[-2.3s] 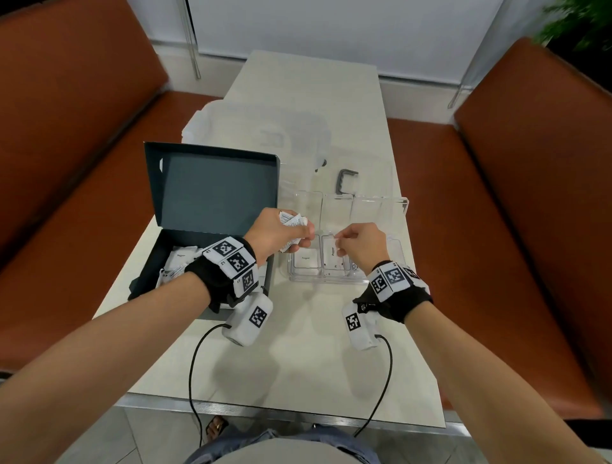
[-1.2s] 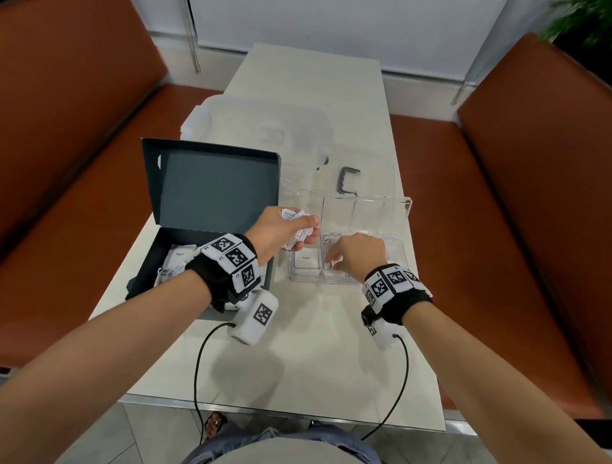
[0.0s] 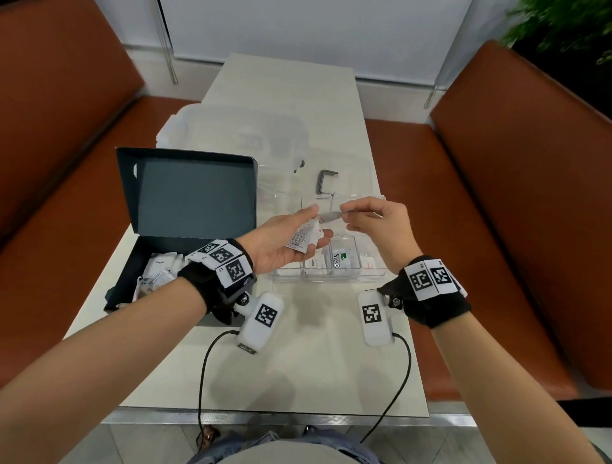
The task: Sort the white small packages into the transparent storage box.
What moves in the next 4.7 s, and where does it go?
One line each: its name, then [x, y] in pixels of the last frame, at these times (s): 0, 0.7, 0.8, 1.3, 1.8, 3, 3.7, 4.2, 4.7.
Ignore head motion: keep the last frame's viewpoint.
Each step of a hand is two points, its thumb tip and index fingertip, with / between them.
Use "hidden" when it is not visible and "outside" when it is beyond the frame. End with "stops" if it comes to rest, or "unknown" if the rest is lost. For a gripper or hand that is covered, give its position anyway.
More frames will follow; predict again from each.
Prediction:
bunch of white packets: [304, 235] [309, 213] [305, 214] [295, 219] [301, 231] [297, 229] [292, 234] [300, 226] [311, 226]
white Stevia packet: [331, 216] [359, 236] [349, 246] [340, 256] [343, 258] [343, 258] hidden hidden hidden
white Stevia packet: hidden hidden hidden hidden hidden [344, 227] [343, 253] stops
left hand: [319, 208]/[326, 220] [328, 225]/[327, 217] [323, 227]/[322, 220] [312, 224]/[311, 220] [290, 189]/[320, 224] [311, 226]/[311, 218] [305, 229]/[305, 222] [295, 228]/[310, 220] [313, 238]/[323, 223]
right hand: [347, 217]/[343, 209] [360, 232]/[359, 226] [357, 241]/[353, 234] [351, 250]/[343, 247] [338, 224]/[335, 222] [354, 213]/[344, 212] [339, 255]/[335, 246] [343, 249]/[338, 244] [336, 220]/[332, 214]

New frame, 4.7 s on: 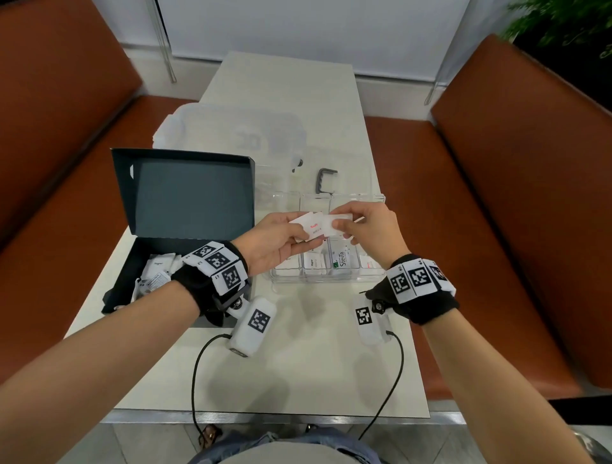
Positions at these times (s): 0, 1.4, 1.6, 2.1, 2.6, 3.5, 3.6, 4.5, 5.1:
white packet with red print: hidden [349, 254] [350, 245] [350, 243] [373, 244] [366, 259] [367, 259] [370, 263] hidden
left hand: [311, 238]/[322, 222] [343, 232]/[344, 233] [336, 229]/[349, 238] [349, 225]/[352, 231] [351, 226]/[350, 230] [345, 233]/[347, 237] [344, 233]/[346, 236] [326, 234]/[329, 237] [183, 262]/[187, 266]
right hand: [334, 220]/[331, 214] [358, 243]/[357, 235] [365, 238]/[361, 232] [359, 230]/[353, 223] [380, 230]/[373, 230] [357, 255]/[354, 254] [356, 253]/[357, 253] [375, 236]/[359, 242] [208, 258]/[199, 264]

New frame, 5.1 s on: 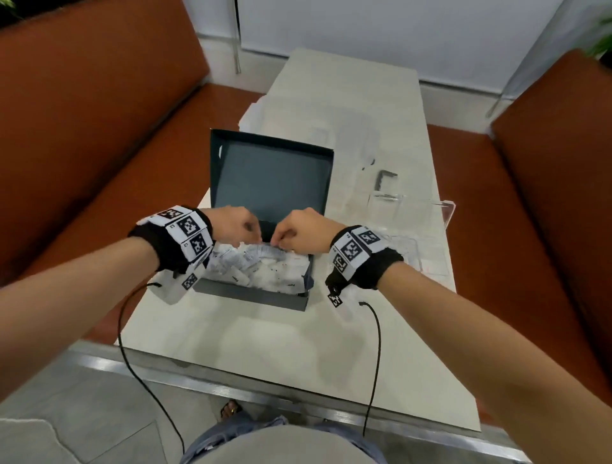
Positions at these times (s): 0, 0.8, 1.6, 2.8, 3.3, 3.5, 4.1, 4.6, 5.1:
bunch of white packets: hidden hidden hidden [325, 201] [327, 202] [318, 202] [305, 210] [310, 213] [322, 213]
small white packet: hidden hidden hidden [351, 200] [363, 231] [358, 216] [348, 245] stops
small white packet: hidden hidden hidden hidden hidden hidden hidden [321, 209] [347, 213]
left hand: [259, 240]/[259, 244] [228, 259]/[232, 244] [245, 261]/[255, 241] [333, 204]/[341, 199] [333, 207]/[349, 195] [325, 208]/[340, 196] [314, 213]/[327, 201] [319, 219]/[325, 205] [347, 220]/[342, 213]
right hand: [284, 239]/[273, 244] [268, 274]/[273, 257] [271, 268]/[270, 254] [359, 193]/[354, 191] [371, 221]/[359, 214] [369, 217]/[355, 212] [367, 241]/[354, 236] [354, 215]/[352, 212] [345, 210]/[347, 202]

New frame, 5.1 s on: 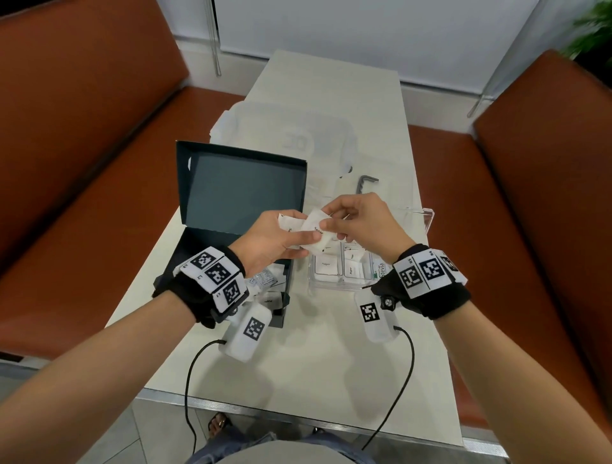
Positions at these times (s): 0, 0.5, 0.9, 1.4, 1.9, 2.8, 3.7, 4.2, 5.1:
bunch of white packets: [295, 228] [282, 224] [280, 225] [294, 241] hidden hidden hidden hidden hidden
small white packet: [318, 231] [330, 243] [325, 256] [325, 259] hidden hidden hidden hidden hidden
small white packet: hidden hidden hidden hidden hidden hidden [326, 227] [334, 249] [323, 269]
left hand: [321, 235]/[316, 226] [308, 230]/[306, 230] [306, 231]/[305, 231] [308, 251]/[317, 248] [305, 275]/[325, 273] [306, 275]/[332, 269] [317, 226]/[317, 223] [310, 260]/[314, 257] [314, 279]/[323, 271]
right hand: [319, 224]/[321, 215] [342, 238]/[336, 237] [342, 244]/[334, 243] [339, 240]/[333, 241] [337, 244]/[331, 245] [332, 246]/[335, 242] [334, 237]/[335, 229] [353, 235]/[340, 237] [332, 271]/[328, 266]

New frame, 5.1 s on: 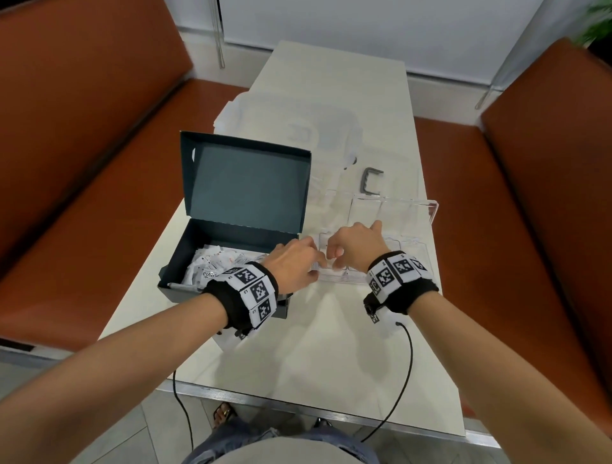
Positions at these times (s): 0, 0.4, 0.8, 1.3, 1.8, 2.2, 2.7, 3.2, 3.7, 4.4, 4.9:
large bunch of white packets: hidden hidden hidden hidden hidden hidden [225, 242] [202, 208] [220, 218] [291, 220] [359, 219]
white Stevia packet: hidden hidden hidden hidden hidden hidden hidden [246, 220] [220, 203] [297, 203] [380, 210]
left hand: [318, 271]/[327, 263] [306, 247]/[314, 240] [268, 229]/[275, 223] [213, 259]/[226, 245] [217, 277]/[235, 249] [219, 260]/[226, 257] [229, 236]/[227, 224] [196, 185]/[201, 184] [216, 190]/[231, 196] [310, 217]/[308, 198] [383, 224]/[375, 204]
right hand: [336, 263]/[332, 258] [337, 264]/[329, 258] [321, 243]/[318, 240] [258, 275]/[256, 257] [240, 297]/[243, 264] [241, 295]/[256, 277] [256, 274]/[249, 264] [261, 210]/[256, 193] [235, 196]/[237, 183] [315, 196]/[316, 194] [379, 206]/[387, 203]

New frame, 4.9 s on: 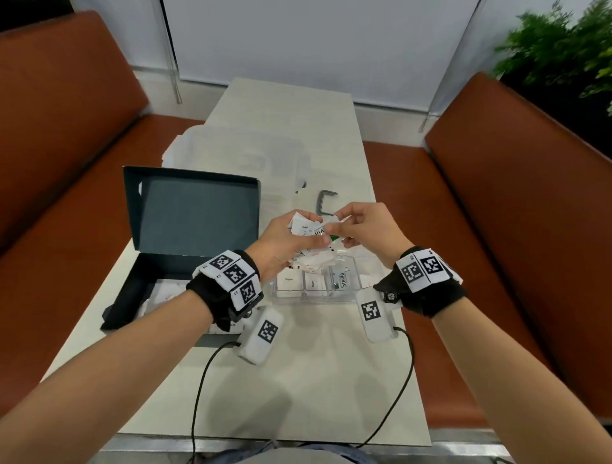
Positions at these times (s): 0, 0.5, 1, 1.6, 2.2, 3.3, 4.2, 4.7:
large bunch of white packets: [308, 239] [313, 247] [300, 253] [301, 252] [313, 256] [298, 259] stops
white Stevia packet: [325, 230] [355, 229] [342, 277] [345, 276] [345, 276] hidden hidden hidden
white Stevia packet: hidden [309, 233] [295, 238] [297, 238] [331, 239] [341, 274] stops
left hand: [330, 242]/[322, 223] [332, 243]/[323, 225] [317, 249]/[309, 232] [318, 247]/[309, 230] [331, 262]/[324, 238] [316, 262]/[310, 242] [317, 260]/[310, 241] [314, 257]/[307, 237]
right hand: [325, 226]/[333, 222] [364, 223]/[365, 221] [341, 253]/[342, 256] [339, 239]/[343, 240] [340, 231]/[343, 229] [352, 255]/[346, 256] [340, 277]/[338, 273] [348, 281]/[338, 271]

